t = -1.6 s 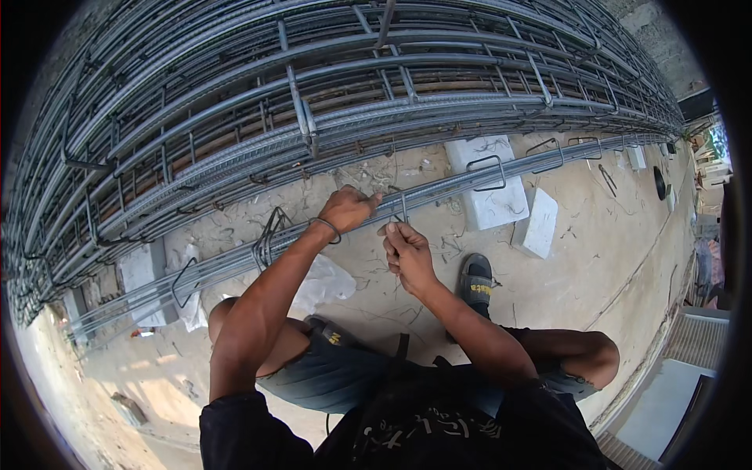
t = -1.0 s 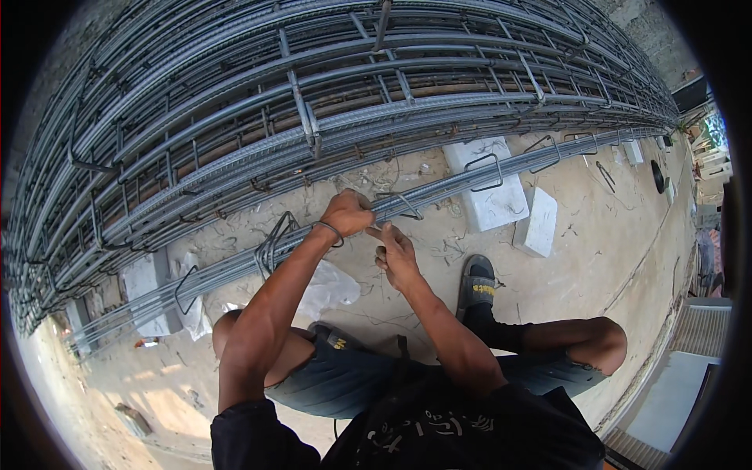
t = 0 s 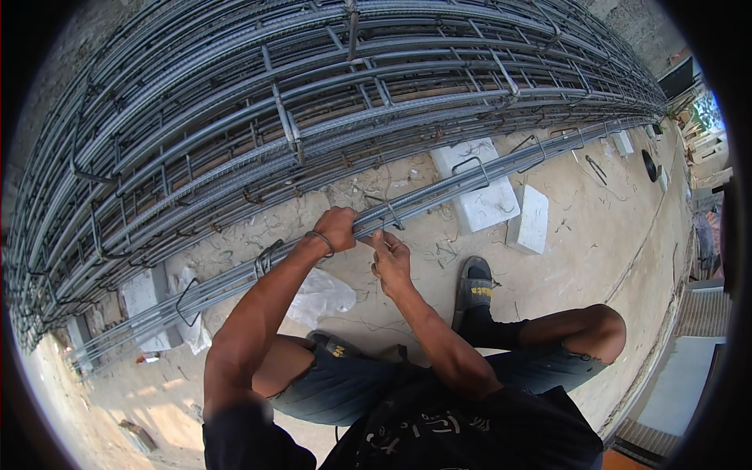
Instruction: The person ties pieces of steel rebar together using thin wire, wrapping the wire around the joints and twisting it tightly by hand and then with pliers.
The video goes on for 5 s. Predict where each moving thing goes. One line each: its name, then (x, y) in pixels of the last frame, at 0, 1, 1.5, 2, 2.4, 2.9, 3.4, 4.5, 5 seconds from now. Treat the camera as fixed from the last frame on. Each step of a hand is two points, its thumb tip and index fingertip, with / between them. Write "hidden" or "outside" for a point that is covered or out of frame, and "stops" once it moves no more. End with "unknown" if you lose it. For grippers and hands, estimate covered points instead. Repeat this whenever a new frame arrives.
long ribbed steel rebar rod: (347, 221) (348, 220) (351, 218) (356, 217) (353, 207) (350, 199) (352, 198) (346, 197) (358, 189)
thin tie wire: (381, 229) (386, 235) (381, 235) (391, 237) (395, 235) (390, 233) (379, 229) (374, 228) hidden
left hand: (357, 239)/(356, 228) (371, 214)/(352, 228) (377, 215)/(358, 226) (382, 220)/(356, 230) (378, 212)/(352, 220) (373, 204)/(357, 214) (379, 200)/(354, 206) (374, 194)/(357, 194) (377, 195)/(366, 191)
right hand: (376, 230)/(371, 239) (391, 241)/(379, 244) (383, 241)/(376, 246) (397, 253)/(389, 245) (397, 248)/(393, 243) (400, 254)/(395, 237) (390, 261)/(386, 237) (385, 246)/(381, 234) (375, 148)/(367, 162)

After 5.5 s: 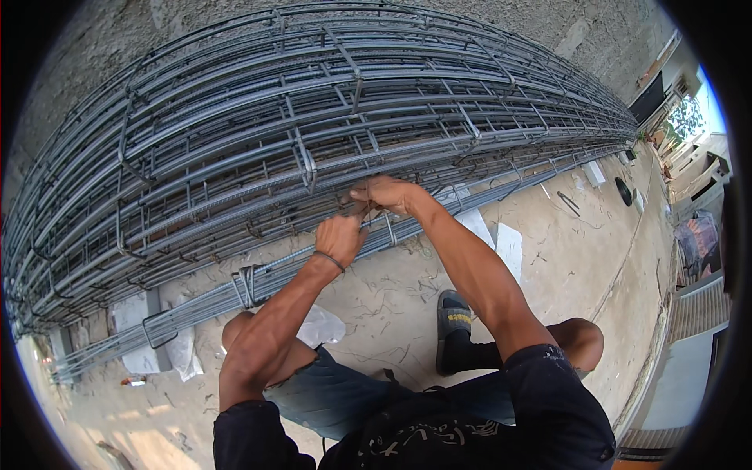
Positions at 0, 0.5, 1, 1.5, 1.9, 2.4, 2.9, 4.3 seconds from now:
long ribbed steel rebar rod: (347, 226) (348, 229) (345, 225) (345, 231) (342, 228) (347, 223) (341, 225) (329, 234)
left hand: (366, 231)/(359, 224) (367, 229)/(359, 228) (367, 232)/(362, 219) (354, 232)/(356, 221) (356, 230)/(358, 216) (360, 226)/(357, 217) (354, 222)/(352, 212) (344, 246)/(346, 237)
right hand: (351, 188)/(346, 196) (338, 209)/(350, 207) (386, 275)/(376, 272) (364, 228)/(362, 223) (308, 213)/(327, 213) (368, 271)/(365, 261) (361, 225)/(361, 216) (358, 252)/(356, 260)

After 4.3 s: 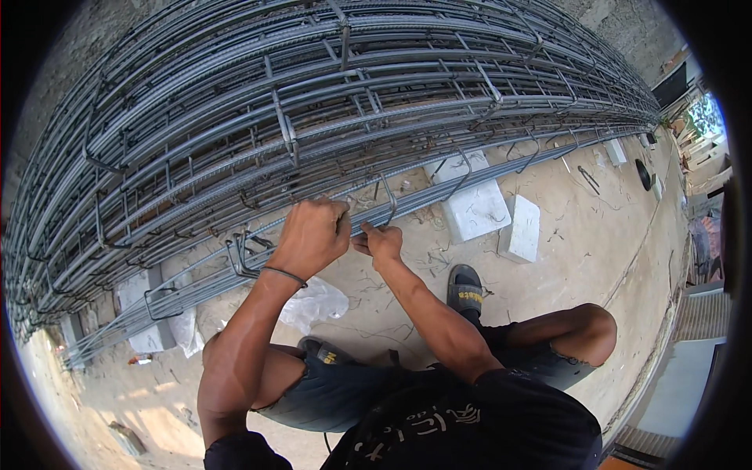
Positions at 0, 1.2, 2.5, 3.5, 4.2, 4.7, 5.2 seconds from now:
long ribbed steel rebar rod: (327, 206) (336, 204) (329, 206) (335, 203) (339, 201) (343, 196) (342, 194)
rectangular steel stirrup: (524, 153) (524, 153) (517, 154) (512, 147) (513, 149) (516, 145) (510, 140)
left hand: (344, 219)/(346, 208) (360, 223)/(351, 220) (350, 222)/(337, 219) (368, 207)/(351, 224) (356, 207)/(338, 225) (357, 205)/(340, 223) (346, 202)/(335, 221)
right hand: (364, 221)/(362, 230) (457, 193)/(447, 205) (535, 137)/(529, 149) (535, 147)/(533, 160) (519, 143)/(516, 152) (521, 146)/(526, 146) (516, 140)/(517, 144)

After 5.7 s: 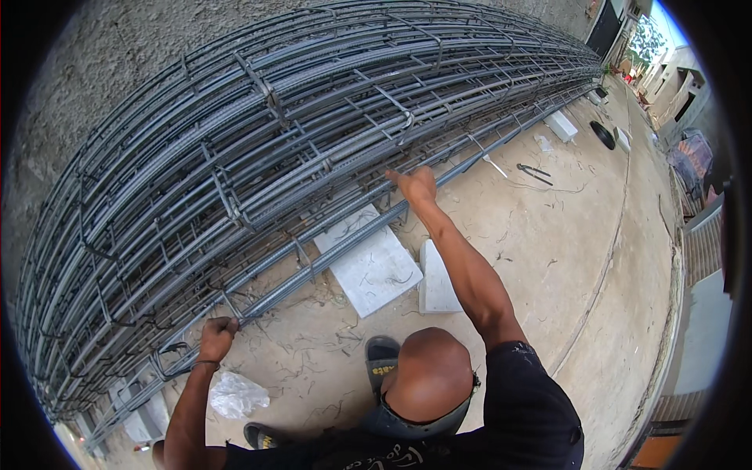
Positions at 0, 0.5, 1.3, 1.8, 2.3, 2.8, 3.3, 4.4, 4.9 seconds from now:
left hand: (237, 319)/(238, 330) (237, 325)/(237, 334) (246, 309)/(246, 322) (220, 307)/(231, 302) (211, 295)/(225, 301) (211, 303)/(220, 302) (205, 299)/(236, 328) (244, 315)/(239, 326) (234, 312)/(232, 328)
right hand: (390, 173)/(406, 178) (395, 179)/(407, 188) (382, 169)/(389, 174) (388, 172)/(396, 170) (387, 174)/(394, 171) (398, 186)/(406, 191) (440, 195)/(436, 206) (396, 203)/(395, 209) (412, 187)/(422, 180)

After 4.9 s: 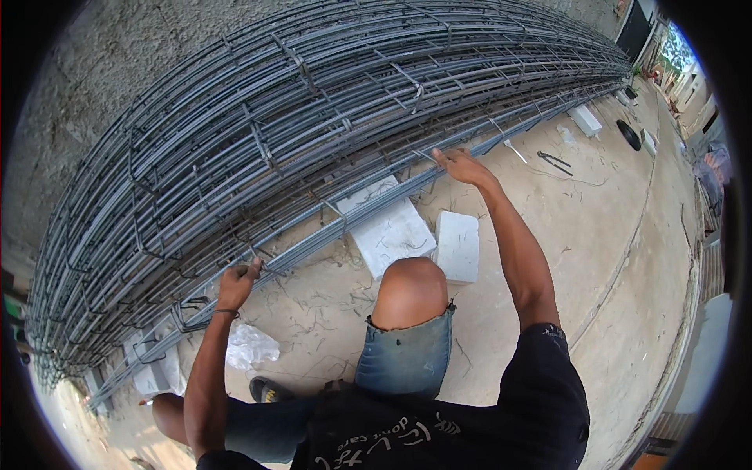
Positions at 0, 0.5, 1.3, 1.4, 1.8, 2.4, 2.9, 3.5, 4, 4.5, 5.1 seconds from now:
long ribbed steel rebar rod: (239, 263) (239, 266) (237, 265) (238, 263) (254, 255) (213, 279) (217, 279) (224, 274) stops
thin tie wire: hidden hidden hidden hidden hidden hidden hidden hidden hidden (287, 345) (262, 309)
rectangular steel stirrup: (261, 258) (261, 258) (261, 258) (261, 258) (261, 258) (227, 287) (224, 287) hidden hidden hidden (224, 282)
rectangular steel stirrup: (334, 216) (334, 216) (334, 216) (334, 216) (309, 230) (278, 248) (268, 258) stops
rectangular steel stirrup: (428, 162) (427, 161) hidden hidden hidden hidden (326, 222) stops
left hand: (257, 260)/(254, 277) (258, 262)/(254, 281) (259, 268)/(258, 273) (261, 269)/(259, 272) (275, 277)/(274, 263) (240, 296)/(233, 288) (235, 299)/(237, 282) (240, 295)/(242, 282) (244, 294)/(240, 285) (240, 289)/(242, 281) (237, 274)/(236, 281)
right hand: (432, 159)/(443, 155) (435, 167)/(441, 167) (365, 205)/(361, 189) (351, 217)/(345, 200) (285, 268)/(278, 249) (277, 272)/(276, 260) (319, 366)/(313, 357) (298, 372)/(295, 361) (300, 369)/(294, 363) (283, 338)/(280, 336) (257, 305)/(255, 296)

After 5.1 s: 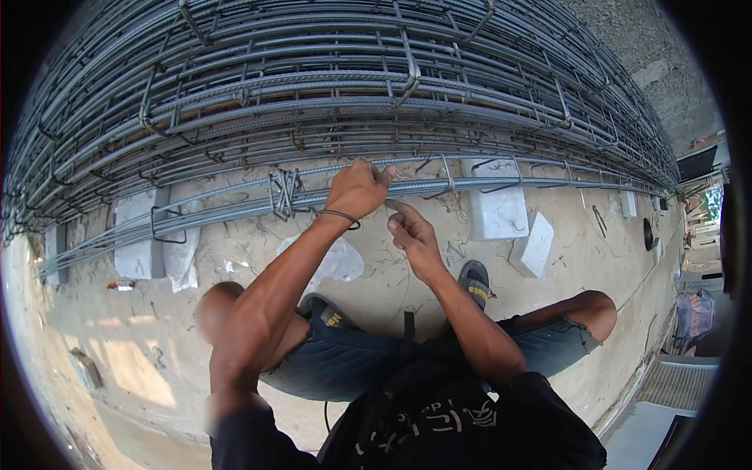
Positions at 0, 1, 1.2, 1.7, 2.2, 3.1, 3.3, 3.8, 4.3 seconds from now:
thin tie wire: (396, 223) (383, 176) (389, 194) (414, 230) (398, 199) (381, 204) (384, 210) (395, 170) hidden
rectangular steel stirrup: (378, 175) (378, 180) (374, 182) (375, 179) (374, 179) (370, 179) (366, 183) (371, 182) (371, 189)
left hand: (392, 174)/(372, 179) (381, 183)/(374, 180) (380, 182)/(373, 183) (378, 179)/(371, 179) (378, 179)/(366, 180) (374, 180)/(368, 179) (368, 187)/(366, 185) (375, 186)/(372, 180) (376, 202)/(376, 192)
right hand: (395, 217)/(389, 206) (382, 172)/(391, 167) (390, 197)/(411, 174) (417, 229)/(412, 232) (397, 197)/(388, 203) (382, 209)/(373, 208) (386, 215)/(384, 216) (394, 164)/(395, 158) (388, 167)/(400, 164)

